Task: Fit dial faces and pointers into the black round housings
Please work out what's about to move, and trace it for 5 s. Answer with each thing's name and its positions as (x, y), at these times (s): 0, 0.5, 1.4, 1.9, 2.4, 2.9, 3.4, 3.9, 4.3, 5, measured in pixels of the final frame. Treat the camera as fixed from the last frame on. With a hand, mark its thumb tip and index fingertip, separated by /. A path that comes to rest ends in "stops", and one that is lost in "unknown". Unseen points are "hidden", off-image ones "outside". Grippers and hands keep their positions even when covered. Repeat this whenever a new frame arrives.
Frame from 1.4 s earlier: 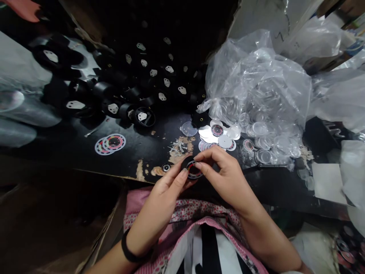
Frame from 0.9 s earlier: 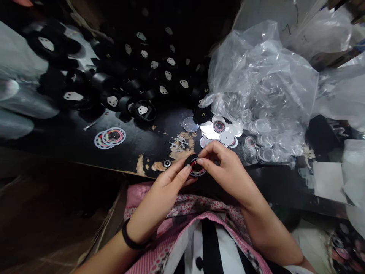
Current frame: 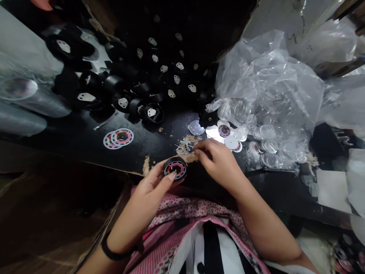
black round housing: (175, 170) (169, 160) (190, 157) (194, 162) (194, 166) (218, 169) (217, 168) (215, 169) (219, 170) (220, 164)
red and grey dial face: (175, 170) (169, 159) (190, 157) (195, 165) (194, 166) (218, 169) (217, 165) (218, 168) (219, 170) (220, 164)
small white pointer: hidden hidden (195, 161) (196, 167) (195, 168) (218, 170) hidden hidden hidden (220, 164)
thin metal rod tool: (279, 172) (279, 172) (279, 172) (279, 172) (279, 172) (272, 171) hidden hidden hidden hidden
left hand: (178, 170)/(179, 160) (166, 159)/(170, 153) (191, 159)/(190, 147) (196, 166)/(195, 157) (196, 164)/(194, 158) (220, 168)/(219, 166) (219, 169)/(221, 170) (219, 170)/(222, 169) (220, 168)/(223, 165) (217, 161)/(219, 158)
right hand: (195, 153)/(193, 154) (192, 143)/(193, 145) (199, 161)/(198, 167) (202, 165)/(205, 174) (222, 173)/(232, 183) (284, 165)/(284, 165) (232, 167)/(229, 178) (232, 171)/(229, 185) (243, 172)/(239, 184) (268, 170)/(261, 165)

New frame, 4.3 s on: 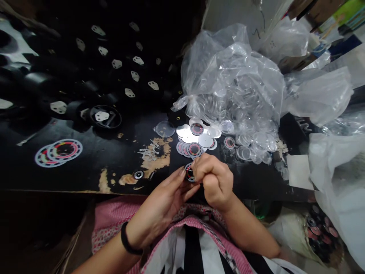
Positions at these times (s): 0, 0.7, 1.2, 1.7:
black round housing: (190, 172) (189, 167) (181, 170) (173, 173)
red and grey dial face: (190, 172) (189, 167) (181, 170) (173, 172)
small white pointer: hidden (188, 167) (181, 169) (173, 172)
left hand: (190, 170)/(195, 166) (183, 164)/(188, 160) (179, 169)/(182, 165) (177, 168)/(179, 165)
right hand: (206, 173)/(202, 188) (236, 165)/(229, 162) (185, 168)/(184, 172) (216, 131)/(213, 122)

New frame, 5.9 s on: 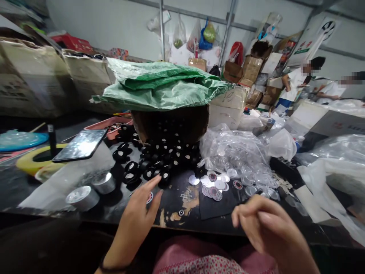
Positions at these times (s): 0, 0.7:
left hand: (160, 189)/(159, 176) (174, 190)/(175, 175)
right hand: (252, 214)/(239, 219) (182, 182)/(179, 187)

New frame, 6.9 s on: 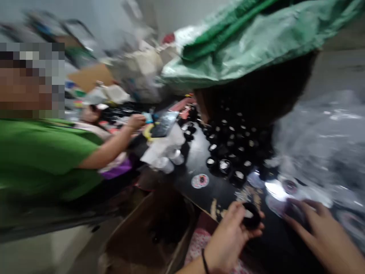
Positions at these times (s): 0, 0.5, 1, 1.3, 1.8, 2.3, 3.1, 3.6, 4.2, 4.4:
black round housing: (250, 215) (253, 214) (252, 215) (253, 215) (255, 211) (257, 213) (225, 208) (226, 206) (235, 202) (247, 206)
red and grey dial face: hidden hidden (288, 205) (282, 212) (274, 208) (259, 215) (225, 208) (226, 206) (235, 202) (247, 207)
left hand: (242, 204)/(247, 206) (245, 202)/(264, 211) (246, 204)/(254, 204) (247, 203)/(258, 206) (245, 202)/(253, 200) (250, 213)/(252, 201) (228, 207)/(228, 201) (220, 203)/(225, 196) (234, 199)/(236, 192) (246, 206)/(243, 195)
right hand: (283, 209)/(283, 200) (277, 227)/(268, 215) (282, 208)/(282, 194) (280, 206)/(280, 205) (286, 202)/(284, 204) (260, 207)/(265, 211) (247, 189)/(246, 190) (243, 192)/(244, 195) (255, 209)/(259, 214) (256, 213)/(256, 219)

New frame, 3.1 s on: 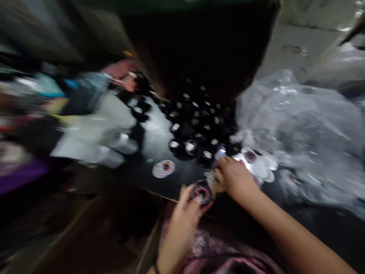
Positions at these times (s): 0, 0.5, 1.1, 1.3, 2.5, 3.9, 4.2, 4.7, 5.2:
thin metal rod tool: (327, 204) (327, 204) (327, 204) (327, 204) (327, 204) hidden (326, 205) (335, 211) (335, 211)
black round housing: (201, 193) (203, 192) (212, 186) (223, 187) (225, 193) hidden (247, 198) (245, 193) (237, 192)
red and grey dial face: (201, 193) (203, 192) (212, 186) (223, 188) (225, 193) hidden (247, 198) (246, 194) (238, 193)
small white pointer: hidden hidden (230, 187) (227, 192) (226, 194) hidden (247, 198) (245, 194) hidden
left hand: (205, 193)/(204, 185) (197, 190)/(201, 182) (211, 183)/(212, 175) (223, 188)/(219, 177) (225, 191)/(225, 187) (251, 197)/(252, 195) (241, 192)/(248, 195) (245, 191)/(241, 183) (235, 190)/(231, 182)
right hand: (222, 170)/(221, 171) (218, 173)/(219, 176) (232, 188)/(234, 192) (233, 193)/(232, 198) (246, 192)/(240, 189) (270, 199)/(267, 209) (350, 202)/(343, 200) (252, 196)/(250, 196) (253, 176)/(251, 180)

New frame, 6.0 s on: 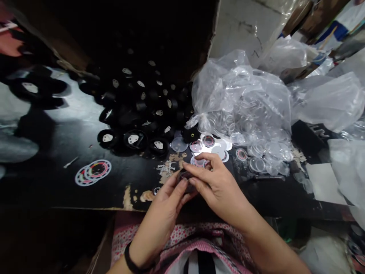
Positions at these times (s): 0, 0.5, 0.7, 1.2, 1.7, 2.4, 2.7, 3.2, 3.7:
black round housing: (186, 180) (178, 191) hidden hidden hidden hidden hidden hidden hidden
clear round cover: (187, 177) (178, 188) hidden hidden hidden hidden hidden hidden hidden
black round housing: (159, 146) (159, 146) (159, 146) (157, 203) (179, 192) (188, 184) (176, 197) (142, 191) (148, 179)
red and grey dial face: hidden hidden hidden hidden (202, 179) (192, 186) (177, 201) (141, 192) (147, 179)
left hand: (184, 176)/(188, 165) (178, 194)/(179, 179) unknown
right hand: (194, 177)/(182, 166) (174, 167)/(181, 181) (161, 155)/(159, 138) (167, 210)/(162, 175) (205, 172)/(204, 173) (193, 178)/(201, 179) (184, 189)/(185, 186) (174, 165)/(175, 166) (173, 176)/(178, 177)

